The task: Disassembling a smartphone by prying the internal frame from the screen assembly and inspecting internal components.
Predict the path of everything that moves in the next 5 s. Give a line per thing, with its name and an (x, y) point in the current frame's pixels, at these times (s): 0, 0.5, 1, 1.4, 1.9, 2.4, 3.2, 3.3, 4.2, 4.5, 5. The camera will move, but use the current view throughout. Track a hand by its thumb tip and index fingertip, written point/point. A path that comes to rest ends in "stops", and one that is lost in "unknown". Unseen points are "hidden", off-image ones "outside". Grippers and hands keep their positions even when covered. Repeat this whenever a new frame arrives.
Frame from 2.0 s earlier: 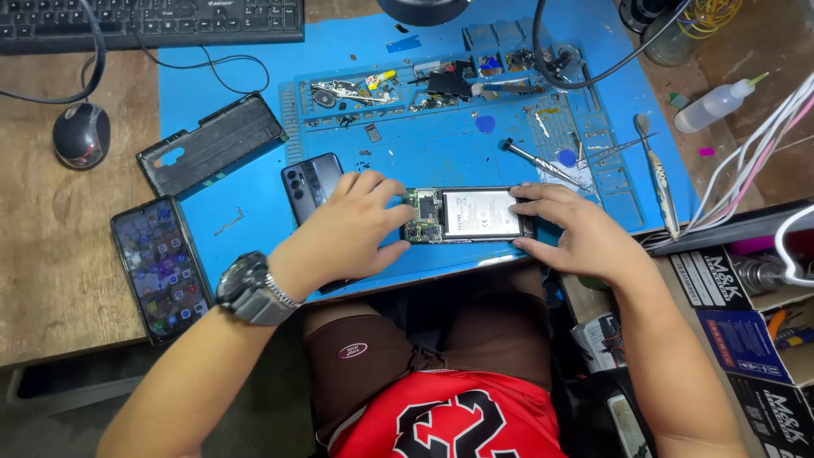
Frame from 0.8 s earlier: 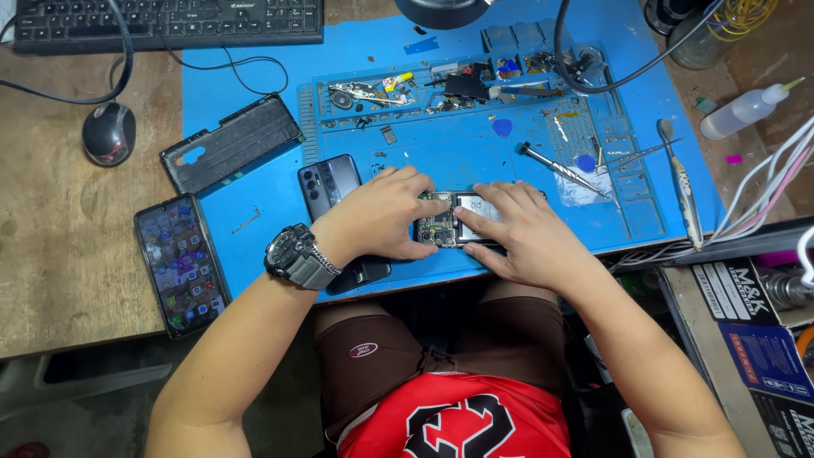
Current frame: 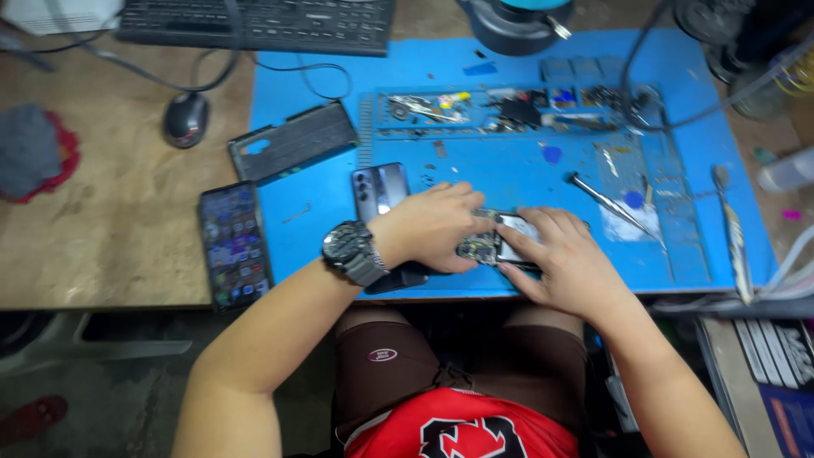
left hand: (473, 266)/(491, 227) (472, 265)/(487, 230) (473, 260)/(491, 228) (474, 262)/(486, 231) (485, 266)/(481, 235) (488, 260)/(479, 239) stops

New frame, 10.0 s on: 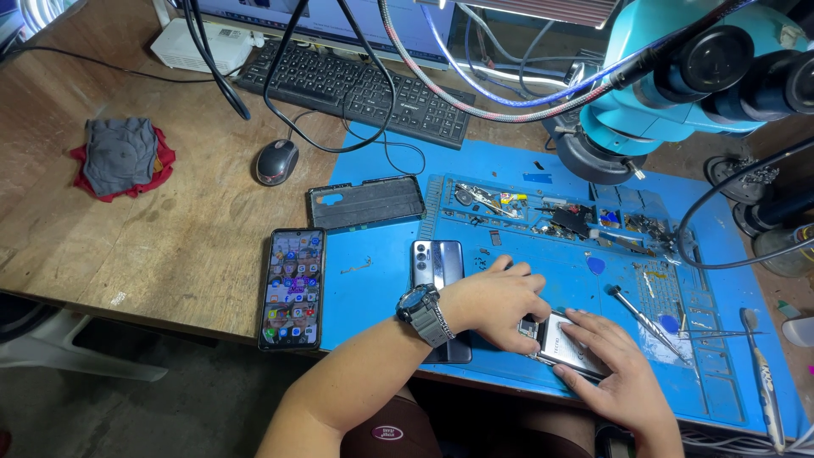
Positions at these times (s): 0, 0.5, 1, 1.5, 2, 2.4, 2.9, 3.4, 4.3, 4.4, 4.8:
opened smartphone with exposed battery and circuit board: (568, 345) (570, 345) (570, 345) (570, 345) (569, 345) (570, 345) (569, 341) (575, 339) (594, 300) (596, 299) (602, 309)
left hand: (538, 352)/(533, 326) (538, 351)/(533, 326) (539, 352)/(531, 327) (539, 351)/(531, 326) (539, 352)/(533, 325) (539, 352)/(533, 325) (517, 360)/(542, 321) (525, 351)/(543, 316) (607, 294)/(610, 273) (611, 295)/(610, 264) (616, 298)/(601, 269)
right hand: (558, 370)/(559, 325) (559, 369)/(559, 325) (558, 369)/(559, 325) (558, 370)/(559, 324) (558, 369)/(559, 325) (558, 368)/(559, 324) (559, 369)/(560, 323) (569, 368)/(570, 326) (589, 335)/(592, 307) (588, 333)/(593, 307) (608, 328)/(592, 296)

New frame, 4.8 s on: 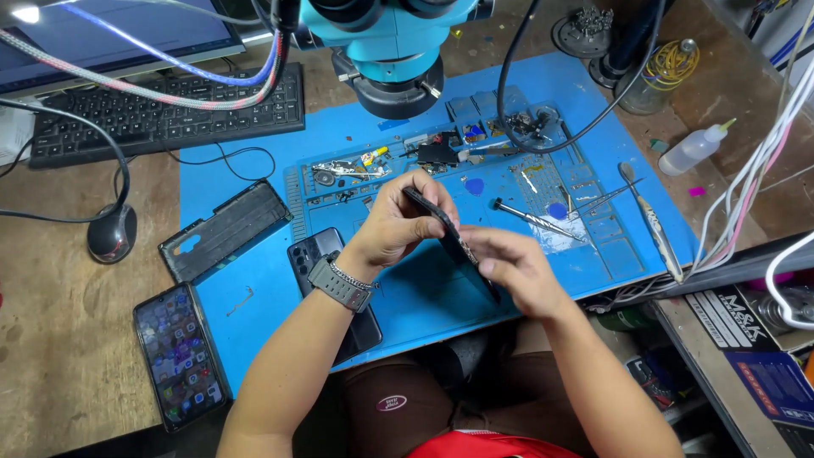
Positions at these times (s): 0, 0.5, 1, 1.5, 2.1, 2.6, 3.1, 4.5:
opened smartphone with exposed battery and circuit board: (454, 244) (449, 254) (433, 268) (413, 286) (412, 286) (412, 286) (415, 292) (424, 298)
left hand: (452, 232)/(434, 208) (443, 242)/(432, 209) (429, 269)/(428, 235) (404, 300)/(410, 261) (396, 311)/(423, 255) (400, 310)/(428, 254) (409, 309)/(413, 287) (408, 332)/(404, 308)
right hand: (470, 259)/(450, 232) (456, 293)/(454, 253) (435, 289)/(438, 264) (428, 328)/(425, 276) (438, 332)/(442, 302) (440, 332)/(442, 302) (447, 322)/(438, 298) (422, 333)/(430, 306)

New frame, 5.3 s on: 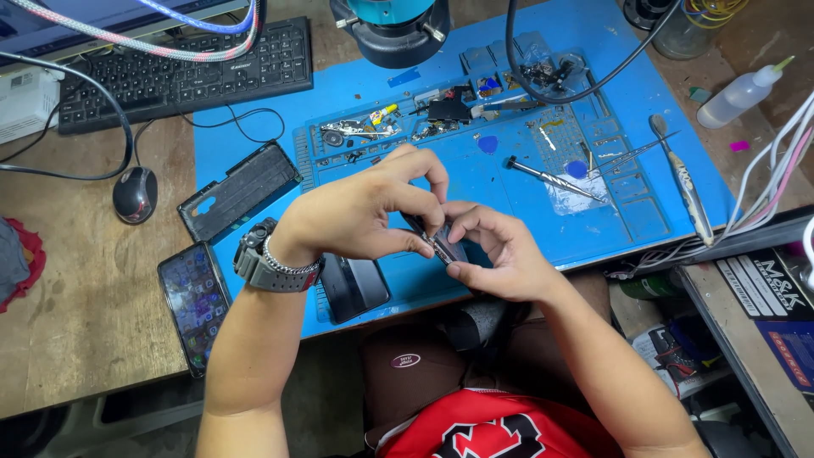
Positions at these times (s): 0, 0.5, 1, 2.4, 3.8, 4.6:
opened smartphone with exposed battery and circuit board: (440, 244) (462, 224) (440, 243) stops
left hand: (439, 255)/(427, 243) (469, 234)/(475, 148) (438, 248)/(428, 236) (415, 220)/(424, 223) (427, 227)/(439, 227) (426, 224)/(434, 223)
right hand: (445, 267)/(451, 242) (459, 246)/(468, 210) (447, 249)/(436, 226) (438, 245)/(431, 216) (445, 251)/(445, 218) (444, 249)/(440, 218)

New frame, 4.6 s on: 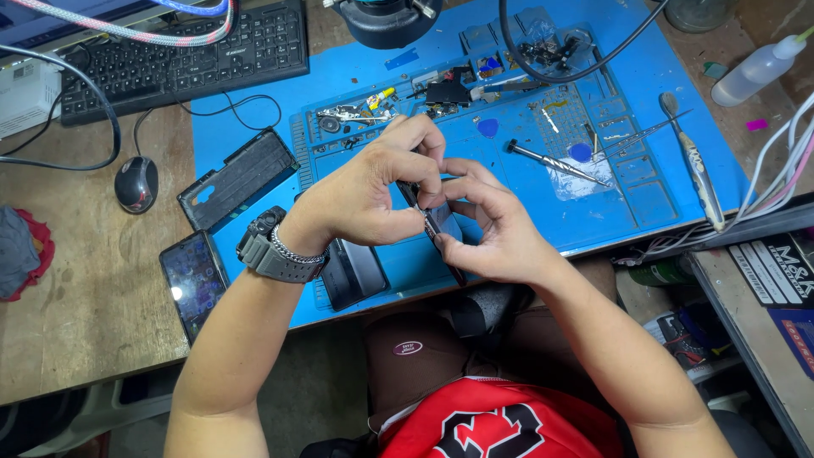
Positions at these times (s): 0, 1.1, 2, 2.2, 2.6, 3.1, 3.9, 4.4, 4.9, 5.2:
opened smartphone with exposed battery and circuit board: (435, 229) (442, 232) (447, 231) (448, 233) (448, 231) (453, 230) (468, 229) stops
left hand: (416, 213)/(423, 212) (428, 212)/(429, 214) (437, 211)/(435, 215) (439, 207)/(437, 212) (448, 209)/(437, 200) (460, 203)/(446, 199) (470, 192)/(451, 197) stops
right hand: (437, 238)/(433, 206) (447, 235)/(446, 205) (449, 233)/(449, 204) (451, 230)/(451, 201) (455, 231)/(455, 193) (459, 228)/(464, 202) (481, 216)/(481, 180) stops

